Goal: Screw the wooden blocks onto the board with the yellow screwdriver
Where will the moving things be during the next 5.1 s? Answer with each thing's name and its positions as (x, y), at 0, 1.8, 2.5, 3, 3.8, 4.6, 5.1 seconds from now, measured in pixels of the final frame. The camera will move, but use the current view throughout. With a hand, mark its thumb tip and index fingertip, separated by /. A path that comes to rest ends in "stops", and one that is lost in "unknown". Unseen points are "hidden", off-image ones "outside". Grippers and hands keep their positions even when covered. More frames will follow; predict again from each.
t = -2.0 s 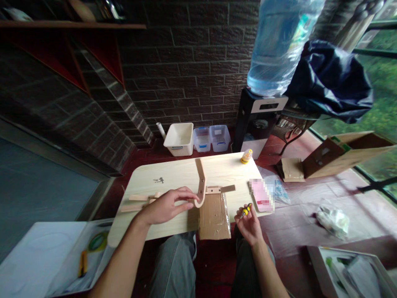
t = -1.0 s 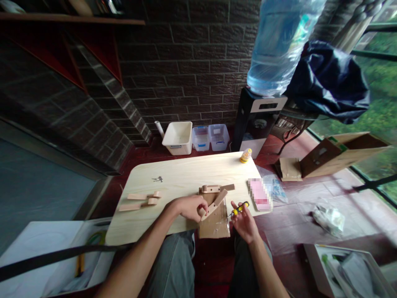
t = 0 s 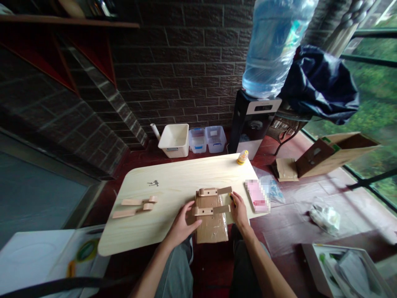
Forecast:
curved wooden hook block: (211, 211) (209, 210) (213, 202) (213, 200) (213, 201) (250, 209) (219, 208)
left hand: (199, 220)/(194, 203) (195, 212)/(188, 201) (199, 206)/(199, 197) (199, 207)/(198, 198) (203, 218)/(194, 203) (200, 201)/(196, 192) (200, 199)/(197, 189)
right hand: (232, 202)/(230, 195) (217, 214)/(221, 212) (222, 201)/(222, 203) (224, 202)/(223, 203) (221, 207)/(224, 200) (258, 208)/(257, 210) (228, 205)/(228, 210)

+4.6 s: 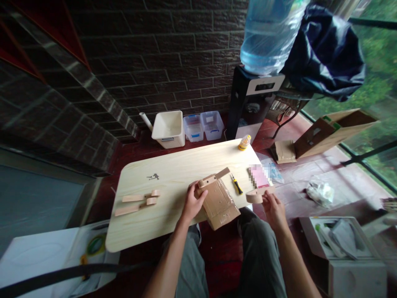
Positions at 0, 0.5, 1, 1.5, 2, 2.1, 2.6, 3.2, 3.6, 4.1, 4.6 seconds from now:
curved wooden hook block: (258, 195) (226, 197) (221, 191) (221, 190) stops
left hand: (206, 191)/(200, 182) (205, 189)/(201, 179) (207, 202)/(204, 189) (206, 198)/(206, 189) stops
right hand: (266, 193)/(265, 195) (236, 193)/(235, 198) (232, 193)/(234, 196) (228, 193)/(229, 192) stops

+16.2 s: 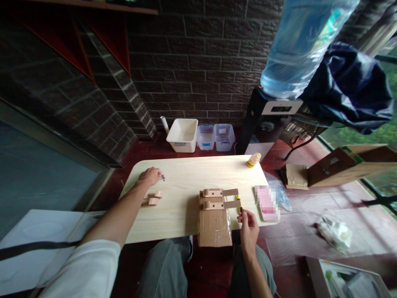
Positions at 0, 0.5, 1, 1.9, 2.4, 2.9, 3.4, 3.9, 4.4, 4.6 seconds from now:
small dark screw: hidden (164, 168) (209, 203) (219, 216) (217, 208) hidden hidden hidden hidden hidden
right hand: (245, 213)/(243, 212) (245, 213)/(243, 212) (248, 225)/(246, 220) (224, 221)/(222, 219) (220, 212)/(217, 209) (214, 208)/(210, 208) (213, 207)/(209, 208) (212, 207)/(207, 207) (212, 206)/(206, 203) (212, 207)/(206, 203)

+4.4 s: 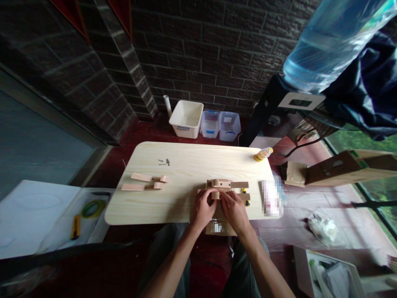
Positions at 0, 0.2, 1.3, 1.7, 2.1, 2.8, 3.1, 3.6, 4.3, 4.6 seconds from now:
curved wooden hook block: (226, 196) (226, 196) (225, 196) (219, 195) stops
right hand: (224, 198)/(217, 193) (224, 198)/(217, 193) (224, 198)/(219, 196) (225, 199)/(220, 199) (225, 199)/(220, 197) (226, 198)/(223, 201) stops

